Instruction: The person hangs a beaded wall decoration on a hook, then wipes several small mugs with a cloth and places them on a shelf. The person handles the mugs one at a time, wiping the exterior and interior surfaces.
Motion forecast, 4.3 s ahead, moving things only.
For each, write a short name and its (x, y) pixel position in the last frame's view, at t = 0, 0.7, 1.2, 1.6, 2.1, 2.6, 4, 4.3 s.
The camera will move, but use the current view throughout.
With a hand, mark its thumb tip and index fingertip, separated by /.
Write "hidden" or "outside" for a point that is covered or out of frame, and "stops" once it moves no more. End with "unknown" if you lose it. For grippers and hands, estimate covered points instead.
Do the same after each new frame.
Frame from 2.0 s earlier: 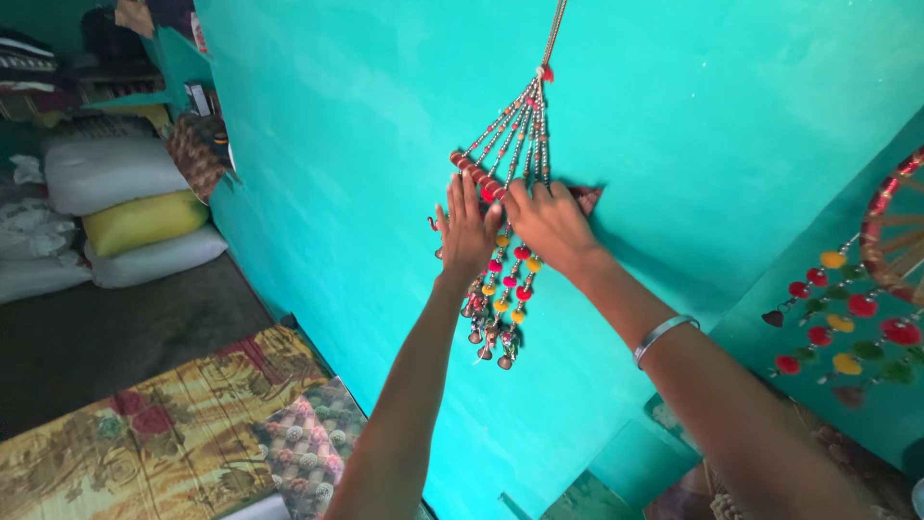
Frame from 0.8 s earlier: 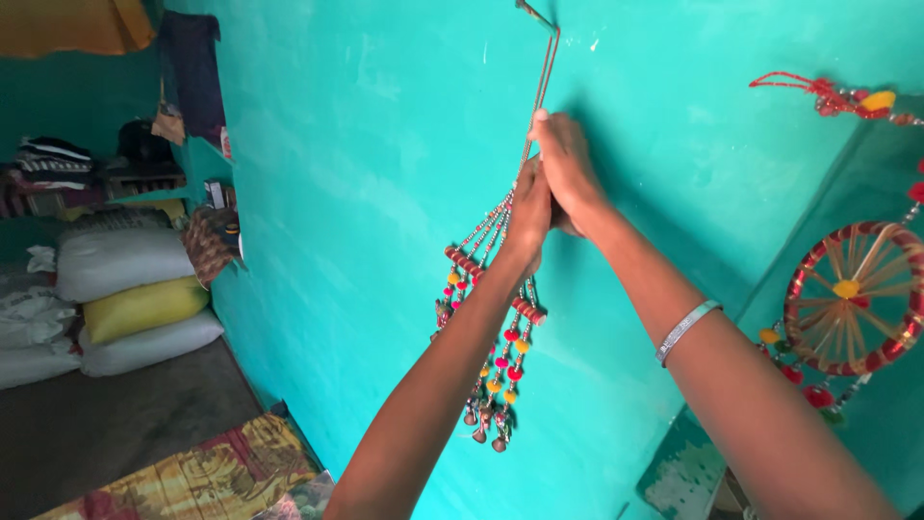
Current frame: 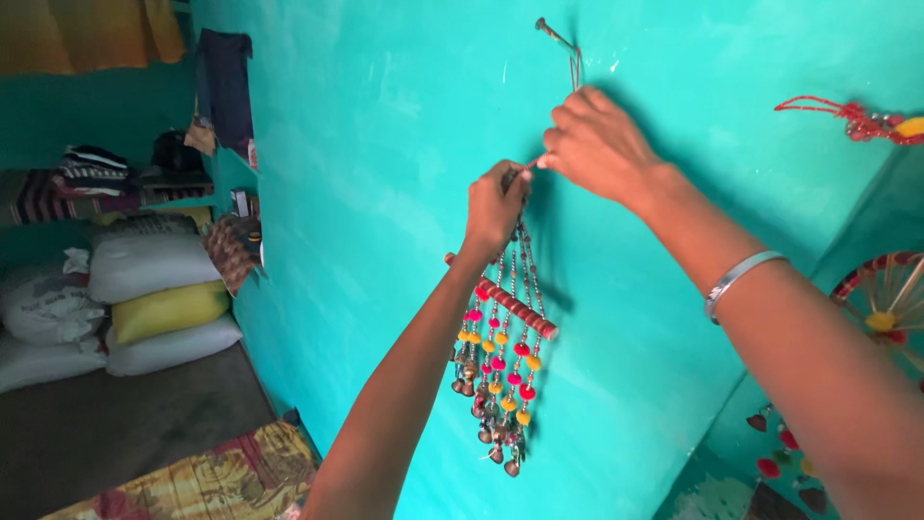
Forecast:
beaded wall hanging with pom-poms and bells: (501, 311) (537, 229) (536, 235) (524, 269) (505, 279) (514, 213) (542, 194) (547, 196)
dark red checked cloth: (511, 185) (540, 131) (552, 140) (535, 179) (517, 150) (540, 116) (538, 104) (540, 106)
left hand: (527, 173)/(527, 179) (549, 57)/(547, 59) (560, 77)/(560, 78) (549, 129)/(545, 129) (531, 141)/(532, 140) (544, 46)/(539, 52) (551, 30)/(546, 38) (556, 29)/(555, 44)
right hand: (547, 166)/(563, 149) (567, 25)/(543, 4) (557, 40)/(563, 25) (572, 64)/(578, 38) (566, 107)/(557, 97) (573, 12)/(551, 12) (554, 4)/(563, 1) (544, 21)/(557, 5)

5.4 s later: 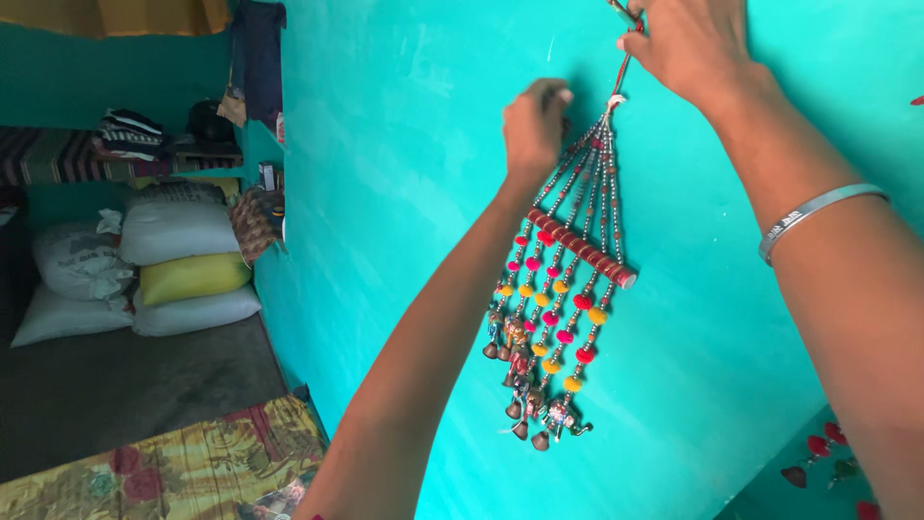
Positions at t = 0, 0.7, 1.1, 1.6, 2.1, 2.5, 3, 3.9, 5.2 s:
beaded wall hanging with pom-poms and bells: (567, 260) (564, 263) (570, 258) (558, 272) (552, 251) (563, 269) (546, 249) (543, 247) (552, 249)
dark red checked cloth: (560, 130) (600, 97) hidden hidden hidden (577, 206) (596, 240) (599, 239) (606, 236)
left hand: (565, 92)/(563, 87) (608, 100)/(601, 100) (585, 150)/(576, 136) (538, 219)/(531, 185) (528, 219)/(516, 198) (537, 158)/(571, 159) (586, 270)/(563, 226) (608, 291)/(578, 243) (517, 197)/(510, 191)
right hand: (631, 42)/(646, 22) (629, 43)/(638, 32) (625, 87)/(638, 57) (576, 201)/(587, 166) (564, 249)/(581, 198) (575, 209)/(582, 178) (600, 278)/(595, 259) (595, 285)/(586, 245) (617, 281)/(603, 248)

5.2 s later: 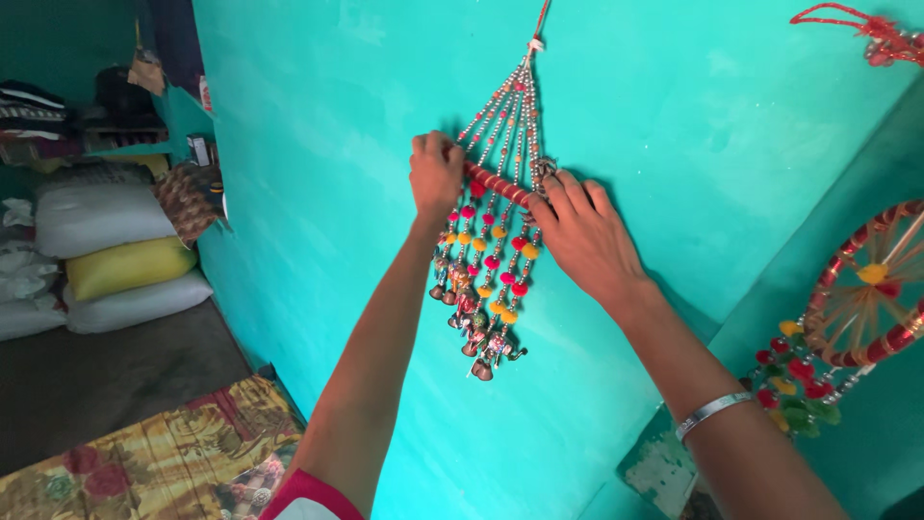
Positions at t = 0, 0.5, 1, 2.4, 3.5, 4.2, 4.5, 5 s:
beaded wall hanging with pom-poms and bells: (494, 199) (497, 195) (496, 194) (502, 188) (505, 193) (520, 185) (523, 185) (486, 183)
dark red checked cloth: (541, 179) (538, 216) (533, 222) (568, 28) (568, 25) (564, 30) (568, 37) (545, 46)
left hand: (457, 150)/(451, 145) (454, 153)/(446, 153) (452, 151)/(446, 153) outside outside outside outside (515, 65)/(486, 53)
right hand: (555, 223)/(539, 192) (535, 225)/(547, 207) (557, 216)/(542, 194) (583, 39)/(585, 15) (581, 35)/(590, 13) (572, 35)/outside (570, 43)/outside (553, 56)/(557, 37)

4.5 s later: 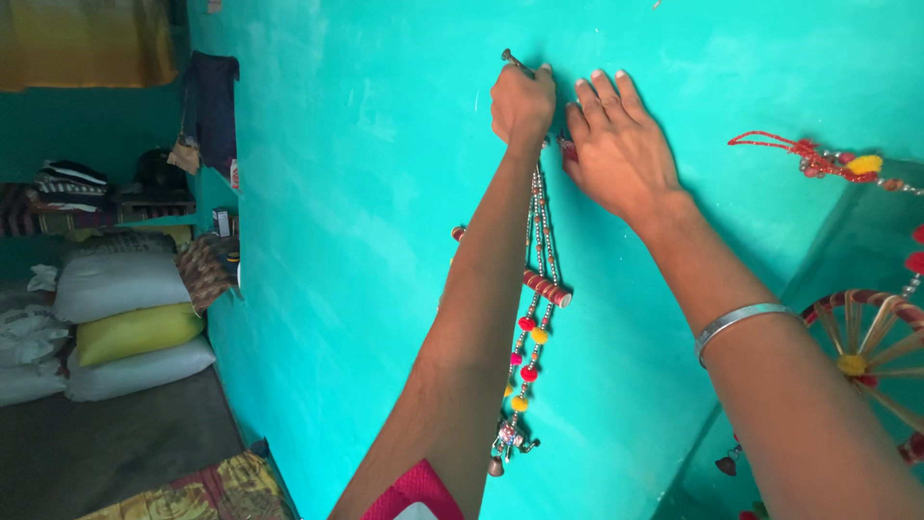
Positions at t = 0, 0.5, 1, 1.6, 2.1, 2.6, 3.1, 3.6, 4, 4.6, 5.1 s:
beaded wall hanging with pom-poms and bells: (530, 286) (495, 286) (482, 317) (482, 317) (482, 317) (482, 317) (482, 317) hidden hidden hidden hidden
dark red checked cloth: (567, 147) (547, 155) (476, 223) (423, 268) (381, 303) (329, 346) (255, 431) outside outside outside outside
left hand: (547, 66)/(530, 79) (519, 166)/(491, 154) (436, 244)/(412, 197) (361, 280)/(336, 239) (286, 345)/(254, 307) (236, 402)/(198, 358) (199, 468)/(157, 424) outside outside outside outside
right hand: (570, 152)/(576, 104) (555, 163)/(558, 148) (478, 218)/(498, 217) (429, 274)/(439, 271) (381, 307)/(395, 302) (340, 371)/(311, 359) (274, 436)/(245, 415) outside outside outside outside

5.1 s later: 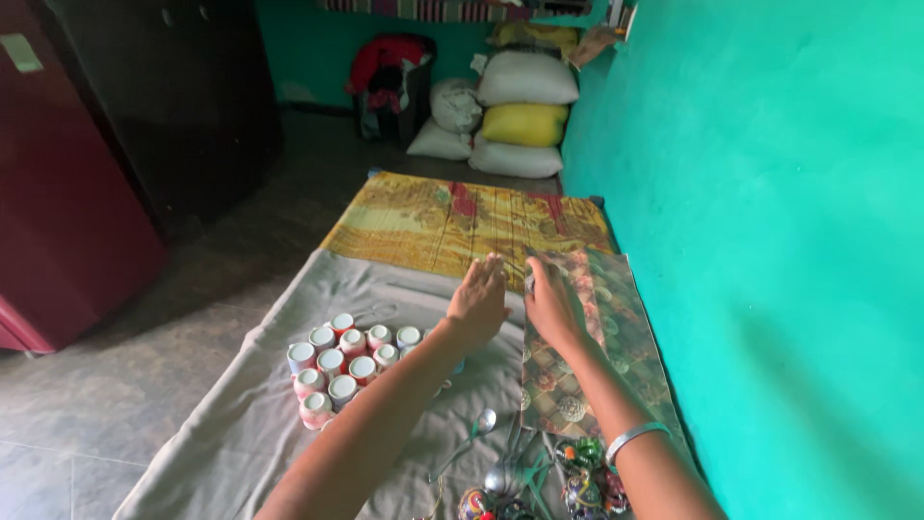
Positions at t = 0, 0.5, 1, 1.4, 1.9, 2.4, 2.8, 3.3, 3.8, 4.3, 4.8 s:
dark red checked cloth: (530, 285) (537, 400) (465, 446) (430, 421) (419, 369) (437, 353) (398, 374) (399, 372) (396, 369) (408, 357) (430, 343)
white mug with red lettering: hidden hidden (406, 471) (406, 463) (425, 399) (418, 384) (404, 378) (410, 375) (402, 372) (407, 362) (434, 373)
left hand: (509, 316)/(502, 273) (455, 411)/(450, 368) (400, 486)/(400, 455) (414, 463)/(393, 447) (404, 369)/(426, 369) (398, 353)/(408, 359) (385, 339)/(401, 349) (391, 336)/(408, 346) (373, 332)/(400, 344) (379, 332)/(405, 338) (400, 339)/(423, 349)
right hand: (532, 293)/(531, 259) (525, 371)/(539, 360) (459, 438)/(464, 421) (432, 413)/(432, 402) (406, 357)/(412, 351) (431, 347)/(426, 341) (393, 376)/(392, 357) (402, 372)/(401, 351) (402, 363)/(400, 345) (409, 341)/(404, 329) (416, 330)/(413, 323)

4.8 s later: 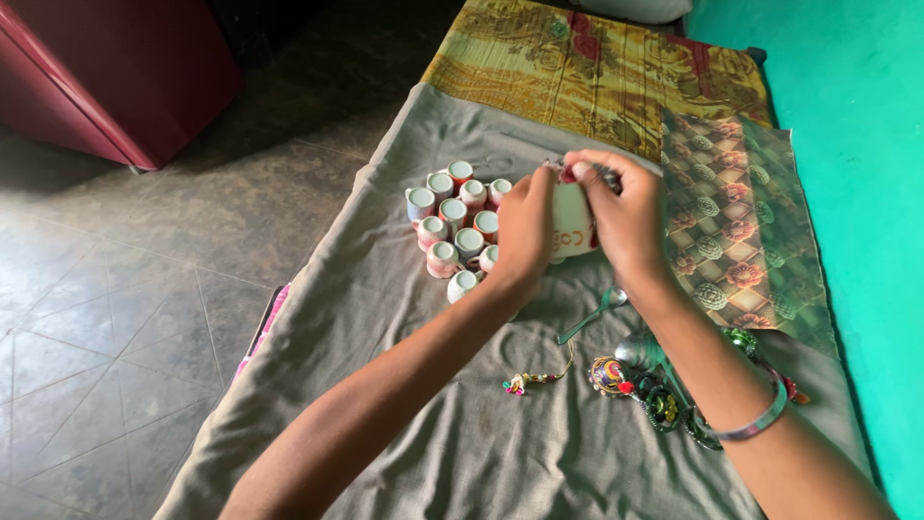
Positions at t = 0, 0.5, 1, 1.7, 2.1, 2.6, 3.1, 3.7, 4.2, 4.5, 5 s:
dark red checked cloth: (589, 178) (577, 168) (574, 171) (513, 175) (567, 170) (558, 194) (591, 154) (503, 163) (510, 167) (558, 157) (544, 174)
white mug with red lettering: (567, 220) (547, 204) (536, 187) (509, 197) (540, 196) (530, 206) (560, 197) (518, 160) (503, 173) (535, 195) (514, 180)
left hand: (538, 171)/(556, 191) (527, 150)/(541, 177) (507, 139)/(533, 165) (508, 147)/(521, 167) (509, 133)/(527, 168) (508, 144)/(527, 175) (517, 146)/(542, 171) (456, 125)/(505, 150) (474, 139)/(510, 170) (492, 145)/(534, 167) (477, 139)/(515, 161)
right hand: (578, 158)/(571, 150) (565, 151)/(555, 141) (568, 154)/(555, 139) (520, 201)/(514, 171) (577, 149)/(555, 139) (548, 176)/(547, 156) (558, 145)/(555, 137) (518, 212)/(509, 181) (523, 211)/(512, 179) (571, 160)/(558, 147) (558, 183)/(558, 172)

